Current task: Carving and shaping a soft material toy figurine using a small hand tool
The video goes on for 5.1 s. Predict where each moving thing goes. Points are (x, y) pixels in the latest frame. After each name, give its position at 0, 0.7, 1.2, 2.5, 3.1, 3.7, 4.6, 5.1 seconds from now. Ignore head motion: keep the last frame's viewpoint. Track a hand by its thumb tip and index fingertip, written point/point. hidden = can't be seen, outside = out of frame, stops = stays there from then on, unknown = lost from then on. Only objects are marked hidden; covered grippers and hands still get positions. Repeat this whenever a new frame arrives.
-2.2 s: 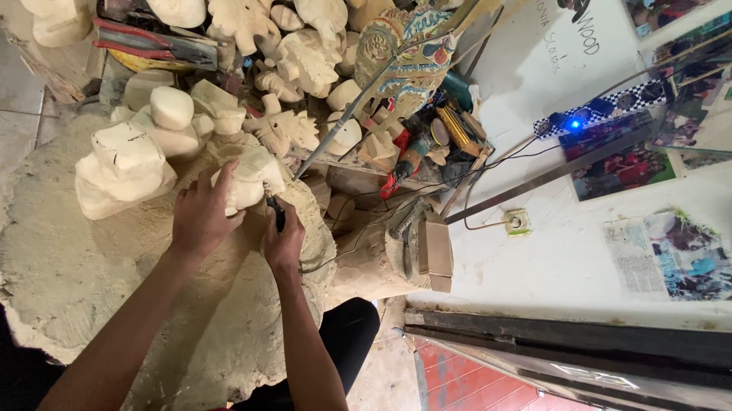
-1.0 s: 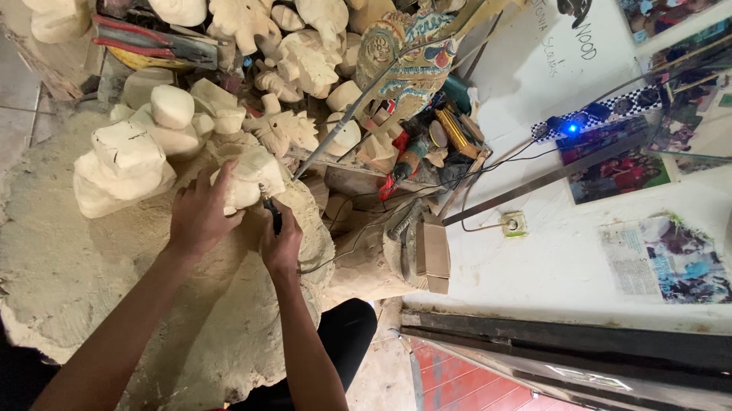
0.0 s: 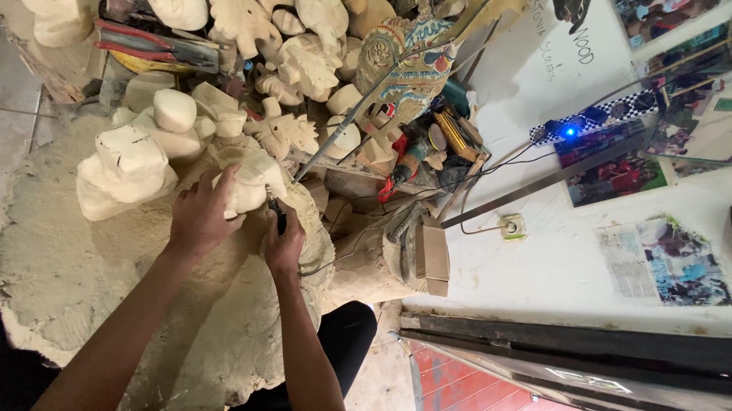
black corded rotary carving tool: (279, 213) (279, 214) (278, 215) (262, 225) (264, 222) stops
right hand: (271, 211)/(276, 202) (271, 211)/(279, 203) (269, 212)/(276, 205) (248, 221)/(256, 217) (256, 222)/(263, 216) stops

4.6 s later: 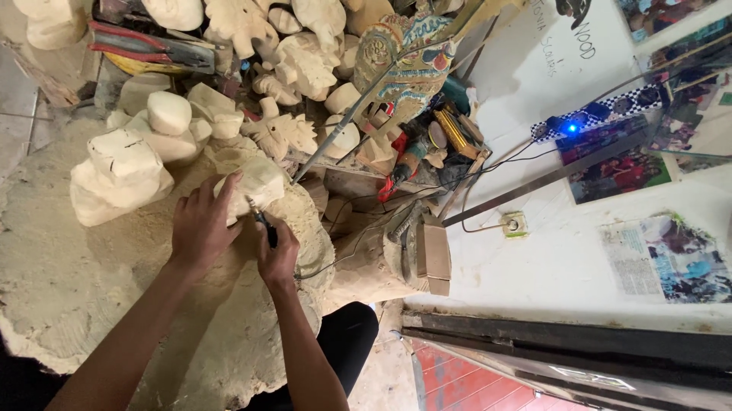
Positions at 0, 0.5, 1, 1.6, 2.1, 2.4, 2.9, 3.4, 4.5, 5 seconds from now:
right hand: (258, 222)/(263, 217) (257, 223)/(263, 217) (259, 221)/(265, 216) (257, 222)/(264, 217) (256, 223)/(263, 217) (250, 221)/(257, 215) (246, 222)/(252, 217) (261, 217)/(267, 212) (267, 214)/(272, 211) (269, 211)/(276, 210)

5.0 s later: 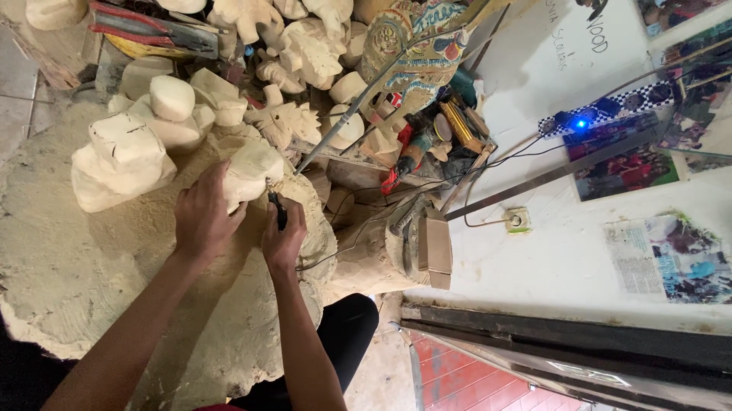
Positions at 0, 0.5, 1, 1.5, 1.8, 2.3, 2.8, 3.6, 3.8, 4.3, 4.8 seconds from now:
left hand: (244, 202)/(227, 159) (242, 201)/(226, 157) (242, 204)/(227, 158) (244, 201)/(227, 157) (243, 201)/(227, 157) (243, 201)/(226, 157) (244, 204)/(228, 157) (238, 208)/(236, 161) (238, 206)/(238, 161) (263, 200)/(253, 143) (262, 195)/(263, 146)

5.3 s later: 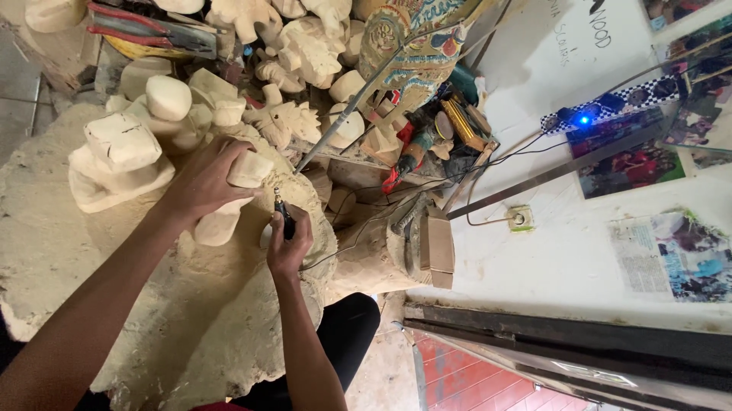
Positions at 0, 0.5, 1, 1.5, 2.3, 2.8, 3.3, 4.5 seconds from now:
left hand: (257, 191)/(255, 147) (259, 195)/(254, 150) (256, 202)/(262, 151) (252, 201)/(251, 147) (258, 198)/(259, 149) (258, 208)/(260, 151) stops

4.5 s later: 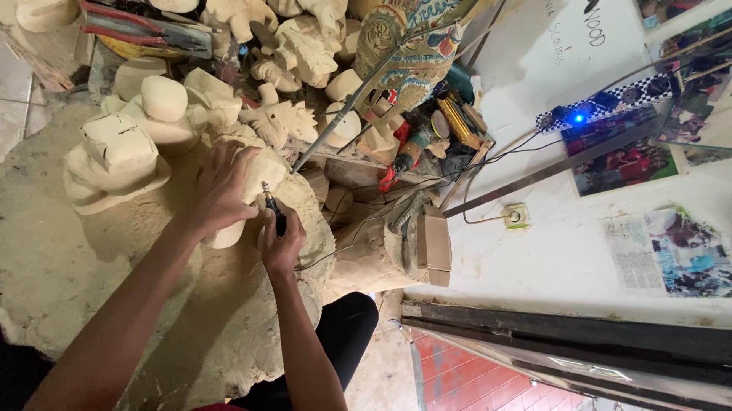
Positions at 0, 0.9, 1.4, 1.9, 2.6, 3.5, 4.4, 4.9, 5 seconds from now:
left hand: (254, 211)/(261, 150) (253, 207)/(248, 142) (253, 205)/(251, 144) (262, 210)/(259, 152) (255, 211)/(259, 151) (254, 208)/(253, 144) (252, 218)/(251, 148) (254, 211)/(259, 146) (254, 211)/(258, 147)

